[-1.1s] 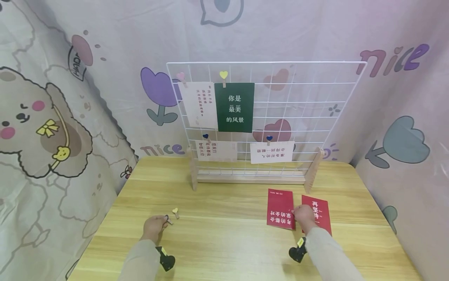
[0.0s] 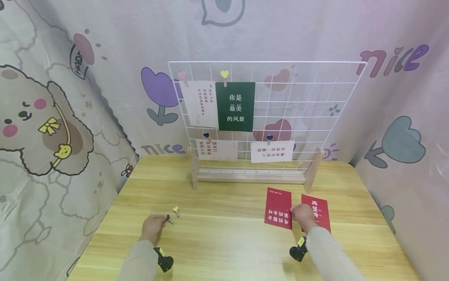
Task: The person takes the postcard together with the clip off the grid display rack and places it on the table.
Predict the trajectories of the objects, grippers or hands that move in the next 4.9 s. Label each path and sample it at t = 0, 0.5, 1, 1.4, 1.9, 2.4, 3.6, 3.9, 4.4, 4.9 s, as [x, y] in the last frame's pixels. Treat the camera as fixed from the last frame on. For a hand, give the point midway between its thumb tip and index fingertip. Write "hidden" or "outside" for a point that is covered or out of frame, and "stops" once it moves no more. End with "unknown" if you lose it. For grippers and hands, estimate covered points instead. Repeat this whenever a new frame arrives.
left hand: [157, 221] [151, 216] [156, 202] [164, 186] [175, 170] [185, 156] [207, 103] [209, 90] [217, 70] [221, 66]
right hand: [290, 213] [288, 209] [282, 194] [280, 177] [272, 163] [271, 145] [262, 120] [258, 119] [255, 116] [249, 116]

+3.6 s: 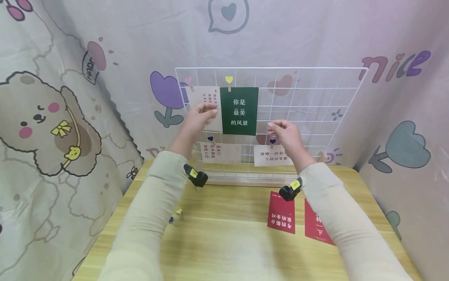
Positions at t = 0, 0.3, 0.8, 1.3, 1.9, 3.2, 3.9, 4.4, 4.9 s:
green postcard: [239, 112] [239, 112] [239, 112] [239, 112] [239, 113] [239, 115] [243, 118] [244, 121] [246, 125]
yellow heart clip: [229, 81] [229, 81] [229, 81] [230, 81] [230, 81] [229, 80] [225, 82] [224, 91] [224, 99]
left hand: [212, 107] [214, 94] [221, 75] [225, 72] [227, 75] [225, 74] [221, 77] [220, 86] [219, 95]
right hand: [266, 124] [261, 123] [258, 120] [253, 120] [251, 119] [251, 120] [255, 123] [256, 128] [258, 132]

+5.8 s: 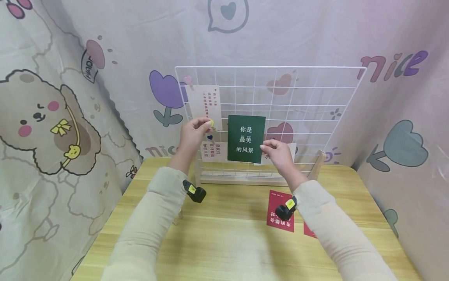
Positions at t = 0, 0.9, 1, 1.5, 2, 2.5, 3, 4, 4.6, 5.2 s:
green postcard: [246, 139] [249, 155] [249, 156] [252, 166] [252, 174] [251, 183] [253, 190] [250, 198] [248, 200] [248, 202]
yellow heart clip: [211, 124] [205, 148] [205, 150] [206, 161] [200, 173] [194, 184] [187, 198] [168, 218] [163, 222] [165, 223]
left hand: [206, 121] [199, 146] [200, 149] [200, 159] [195, 172] [188, 184] [181, 199] [162, 220] [156, 225] [156, 227]
right hand: [258, 145] [260, 162] [261, 163] [262, 173] [262, 181] [261, 191] [263, 197] [259, 203] [258, 205] [259, 207]

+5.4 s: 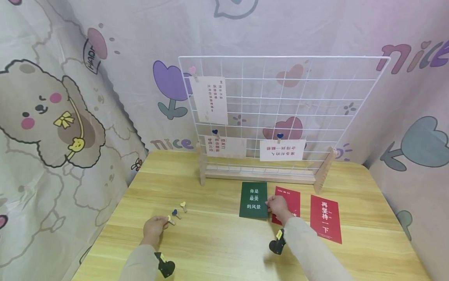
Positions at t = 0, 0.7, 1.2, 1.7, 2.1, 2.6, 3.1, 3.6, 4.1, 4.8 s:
left hand: [161, 222] [160, 223] [158, 223] [154, 212] [157, 192] [163, 164] [167, 127] [176, 99] [179, 76] [182, 64]
right hand: [264, 205] [264, 205] [263, 204] [258, 191] [256, 174] [252, 155] [244, 138] [235, 131] [233, 123] [225, 120]

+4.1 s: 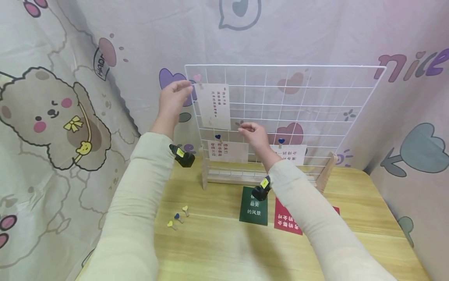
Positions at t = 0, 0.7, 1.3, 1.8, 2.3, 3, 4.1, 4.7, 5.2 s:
white postcard with small red text: [213, 106] [213, 106] [213, 106] [213, 106] [213, 107] [211, 109] [221, 120] [223, 128] [225, 137]
pink heart clip: [198, 80] [198, 80] [199, 81] [199, 81] [199, 81] [197, 81] [194, 92] [195, 107] [192, 125]
left hand: [185, 83] [188, 71] [193, 72] [193, 72] [194, 74] [189, 72] [185, 82] [187, 100] [183, 119]
right hand: [236, 127] [228, 125] [223, 125] [224, 124] [224, 124] [223, 125] [232, 136] [233, 145] [235, 153]

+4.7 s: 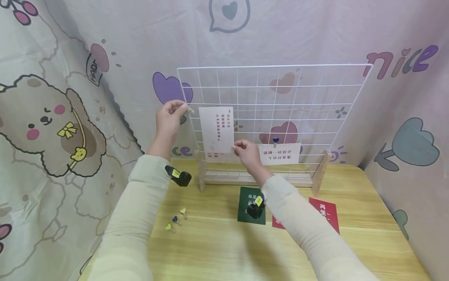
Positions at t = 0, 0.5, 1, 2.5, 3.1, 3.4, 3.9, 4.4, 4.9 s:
white postcard with small red text: [217, 130] [220, 138] [221, 148] [224, 184] [224, 192] [222, 195] [222, 200] stops
pink heart clip: [189, 109] [186, 127] [187, 143] [189, 195] [192, 210] [193, 215] [198, 221] stops
left hand: [180, 103] [177, 122] [177, 139] [182, 192] [187, 209] [188, 215] [192, 220] stops
right hand: [228, 146] [230, 153] [231, 164] [232, 198] [232, 207] [230, 210] [229, 212] stops

